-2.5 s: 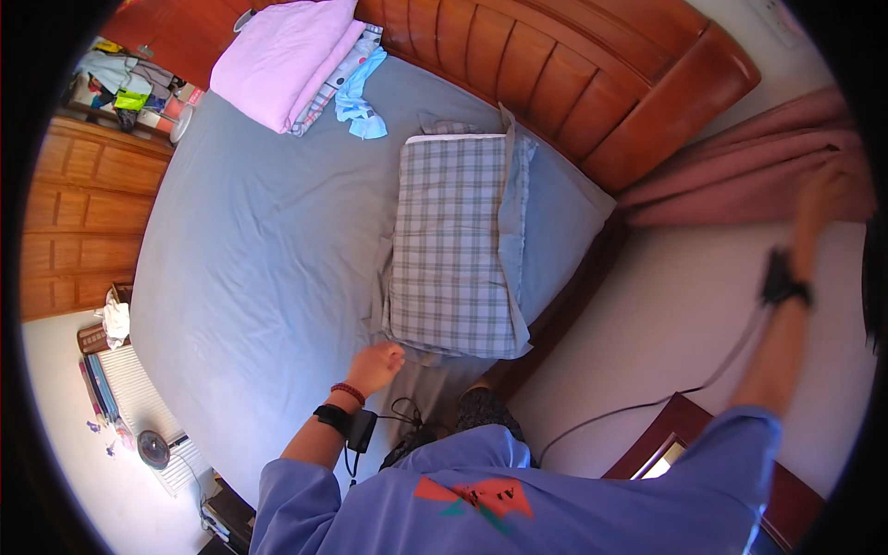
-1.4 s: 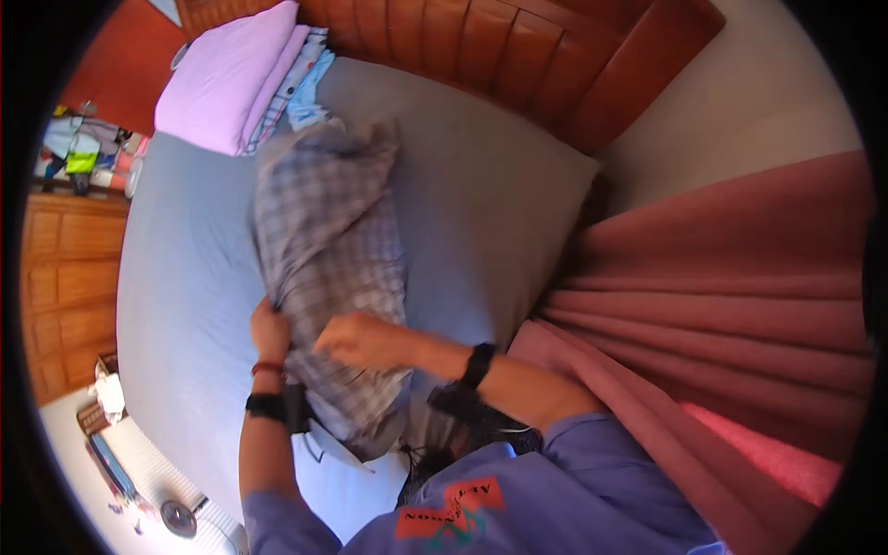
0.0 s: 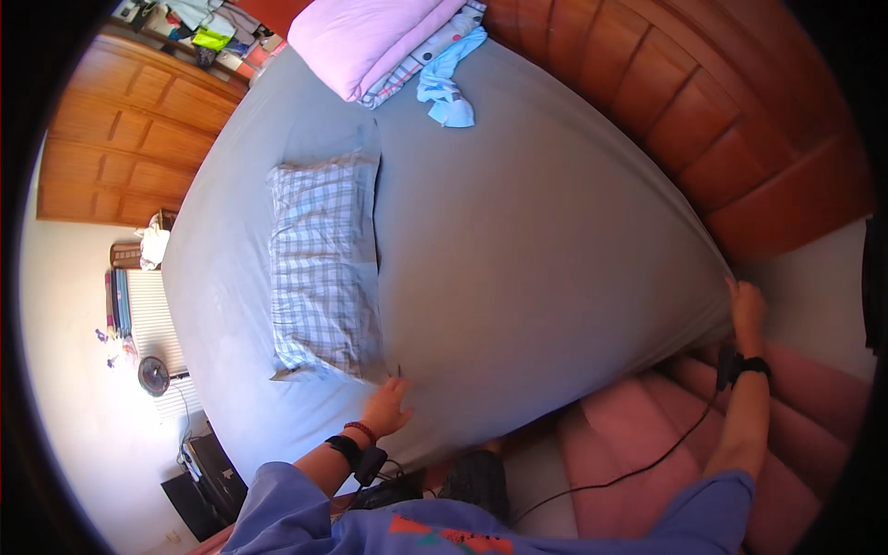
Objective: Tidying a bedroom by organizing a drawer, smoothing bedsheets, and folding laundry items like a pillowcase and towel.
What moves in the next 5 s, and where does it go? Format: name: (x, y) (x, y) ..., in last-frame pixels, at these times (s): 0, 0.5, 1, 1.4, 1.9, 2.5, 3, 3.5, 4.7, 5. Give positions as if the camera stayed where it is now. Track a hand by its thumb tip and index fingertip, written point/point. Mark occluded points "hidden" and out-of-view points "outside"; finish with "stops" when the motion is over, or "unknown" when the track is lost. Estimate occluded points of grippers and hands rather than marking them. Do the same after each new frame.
gray plaid pillow: (325, 266) (325, 266) (340, 271) (333, 260) (350, 296) (387, 265) (430, 293) outside (363, 78) (363, 78)
gray bedsheet: (430, 264) (427, 271) (140, 271) (140, 271) (140, 271) (140, 271) (140, 271) (140, 271) (353, 209) (390, 248)
left hand: (408, 407)/(408, 385) (439, 420)/(444, 400) (318, 413)/(312, 411) (297, 339)/(280, 339) (342, 397)/(357, 378) (391, 363)/(415, 335) (344, 288)/(380, 293) (197, 74)/(226, 77) (370, 266)/(349, 251) (496, 428)/(518, 403)
right hand: (728, 279)/(739, 294) (742, 299)/(744, 297) (614, 282)/(617, 270) (348, 262)/(366, 256) (344, 275)/(368, 263) (507, 315)/(513, 304) (536, 373)/(551, 337) outside (501, 174)/(506, 147) (700, 331)/(714, 326)

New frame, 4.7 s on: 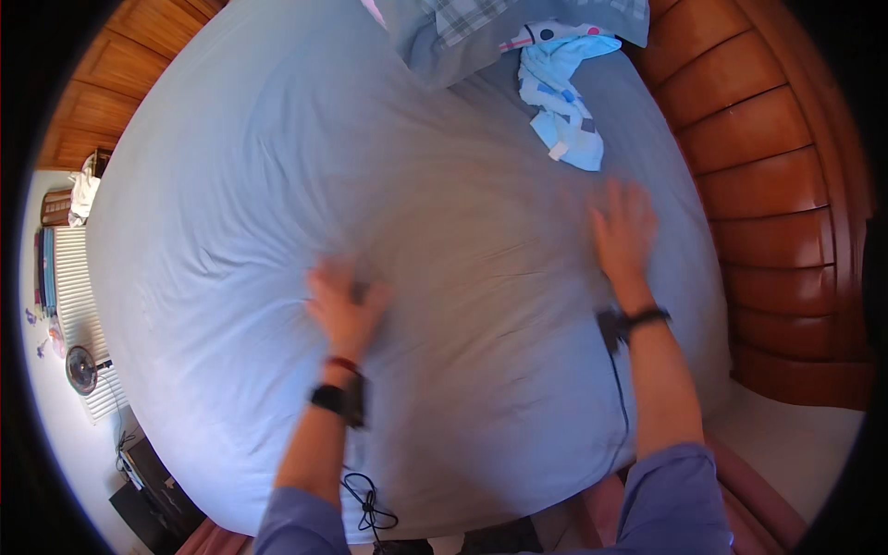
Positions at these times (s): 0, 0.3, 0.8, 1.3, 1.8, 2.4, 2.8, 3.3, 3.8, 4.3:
light blue towel: (561, 100) (561, 100) (550, 78) (543, 72) (500, 321) (479, 380) (498, 377) outside outside outside
gray bedsheet: (402, 264) (390, 270) (313, 382) (313, 382) (313, 382) (313, 382) (313, 382) (313, 382) (400, 279) (511, 263)
left hand: (367, 304)/(334, 274) (524, 505)/(549, 482) (353, 383)/(306, 339) (359, 390)/(307, 342) (420, 375)/(398, 344) (439, 308)/(458, 301) (306, 363)/(313, 357) unknown
right hand: (586, 220)/(605, 190) (705, 411)/(713, 405) (546, 158)/(570, 122) (500, 135)/(514, 120) (487, 490)/(497, 460) (537, 470)/(536, 454) (604, 485)/(597, 452) unknown

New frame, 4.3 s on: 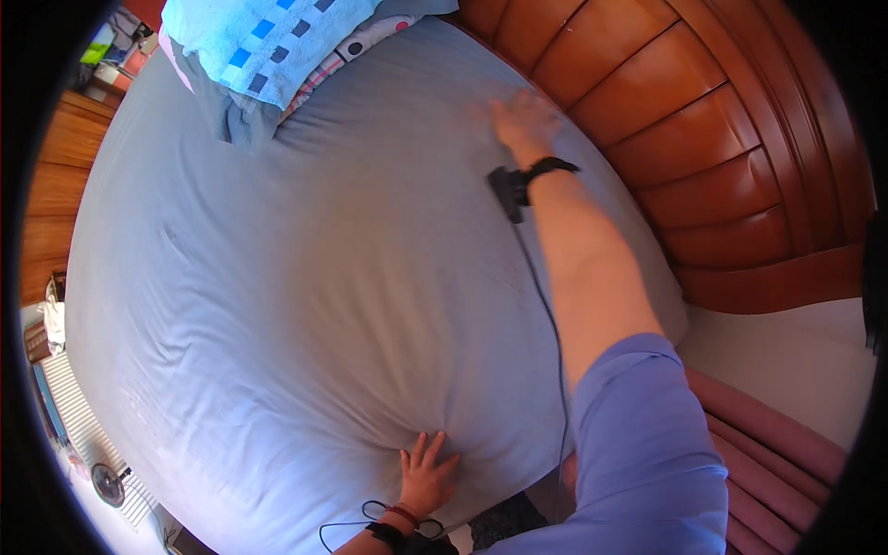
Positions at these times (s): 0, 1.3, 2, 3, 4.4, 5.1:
gray bedsheet: (354, 284) (291, 296) stops
left hand: (451, 483)/(456, 459) (352, 542)/(339, 526) outside/(295, 554) outside outside outside
right hand: (482, 111)/(507, 94) (476, 476)/(481, 468) (337, 460)/(343, 434) (311, 552)/(312, 536) (254, 525)/(257, 516) (246, 544)/(242, 527)

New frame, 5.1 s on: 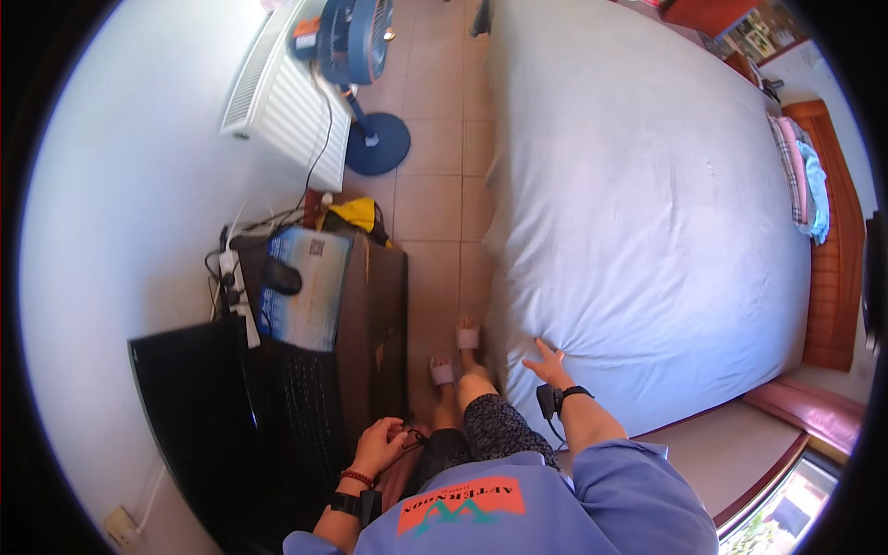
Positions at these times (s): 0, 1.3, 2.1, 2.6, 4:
left hand: (404, 436)/(399, 424) (485, 91)/(487, 89) (509, 18)/(512, 20) outside outside
right hand: (520, 363)/(537, 337) (566, 214)/(562, 219) (539, 208)/(531, 212) (570, 114)/(566, 123) (567, 5)/(563, 10)

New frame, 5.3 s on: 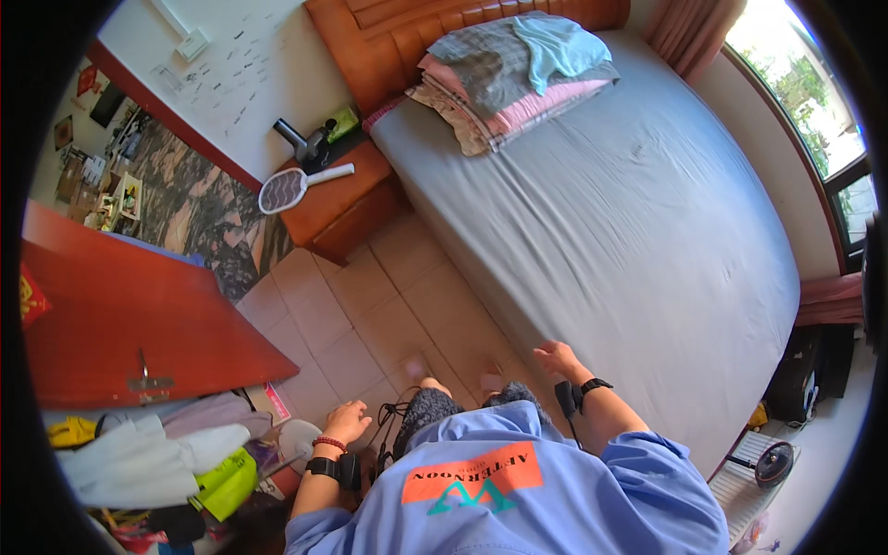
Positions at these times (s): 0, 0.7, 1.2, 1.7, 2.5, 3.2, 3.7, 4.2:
light blue towel: (558, 47) (558, 47) (558, 47) (558, 47) (558, 47) (558, 47) (547, 20) (543, 21)
gray bedsheet: (624, 229) (624, 229) (624, 229) (572, 174) (560, 192) (635, 271) stops
left hand: (369, 419)/(364, 408) (353, 211)/(352, 208) (382, 137)/(383, 123) (387, 127)/(384, 122) (376, 118)/(374, 123) (423, 88)/(426, 84) (505, 46)/(513, 57) (513, 10)/(522, 25)
right hand: (536, 351)/(541, 354) (564, 297)/(574, 304) (546, 199)/(555, 214) (491, 188)/(502, 183) (382, 123)/(397, 114) (541, 90)/(560, 89) (555, 48)/(553, 49) (537, 33)/(533, 34)

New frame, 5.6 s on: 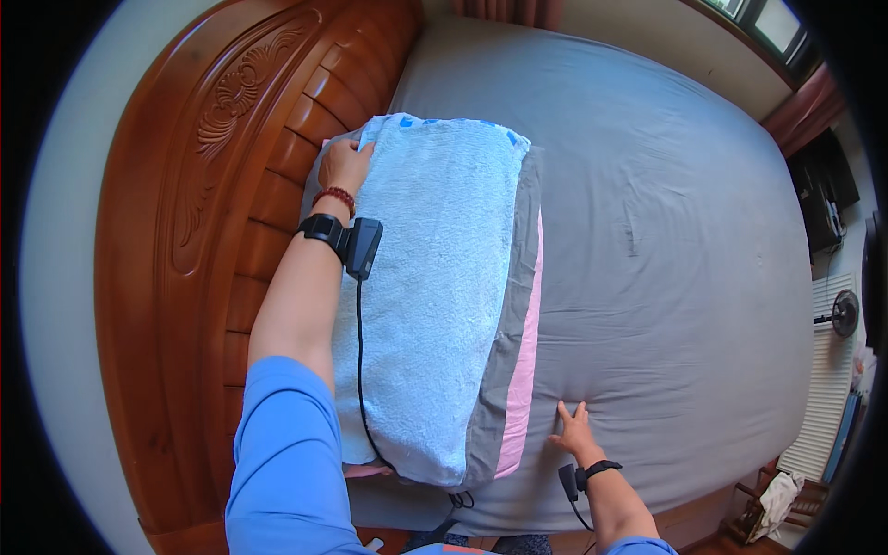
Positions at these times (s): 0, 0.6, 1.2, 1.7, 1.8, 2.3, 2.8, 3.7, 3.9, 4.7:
light blue towel: (423, 284) (404, 293) (413, 326) (413, 326) (413, 326) hidden hidden hidden hidden hidden
left hand: (369, 145)/(359, 147) (321, 261)/(307, 235) (311, 429)/(291, 408) (540, 549)/(545, 538) (563, 552)/(568, 541) (687, 545)/(688, 535) (762, 501)/(762, 494) (780, 507)/(778, 504) (781, 507)/(779, 504) (791, 493)/(784, 487)
right hand: (548, 440)/(562, 401) (545, 438)/(556, 400) (556, 504)/(561, 491) outside outside outside outside (768, 511)/(778, 509) (767, 506)/(777, 504) unknown

